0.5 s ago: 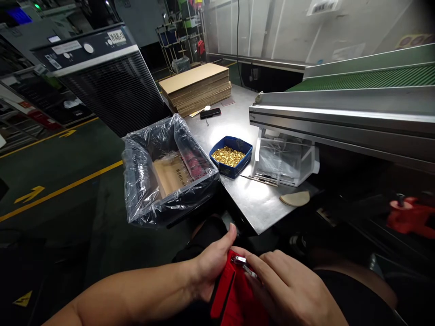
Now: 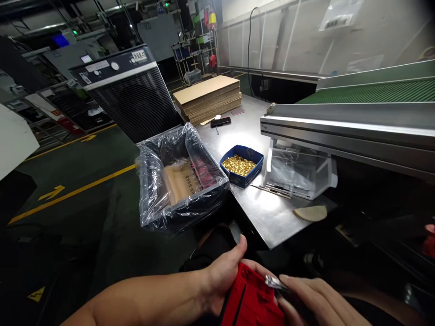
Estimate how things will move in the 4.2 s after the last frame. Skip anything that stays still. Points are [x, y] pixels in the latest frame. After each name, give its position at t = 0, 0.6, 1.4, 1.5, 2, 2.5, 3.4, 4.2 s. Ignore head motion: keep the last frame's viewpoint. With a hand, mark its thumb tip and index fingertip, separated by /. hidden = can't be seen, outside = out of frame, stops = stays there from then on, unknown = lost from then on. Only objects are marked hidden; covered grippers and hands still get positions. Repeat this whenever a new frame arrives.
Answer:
red and black plastic housing: [250, 301] [283, 291] [290, 310] [286, 296] [300, 299] [304, 322] [239, 266] [247, 258]
silver nail clipper: [291, 279] [323, 274] [313, 266] [334, 261] [345, 275] [344, 279] [273, 222] [264, 216]
left hand: [236, 233]/[273, 279] [253, 248]/[262, 241] outside/[292, 283] outside/[276, 274] [293, 316]/[275, 278] [266, 257]/[273, 262] [227, 229]/[261, 248] [252, 292]/[258, 243]

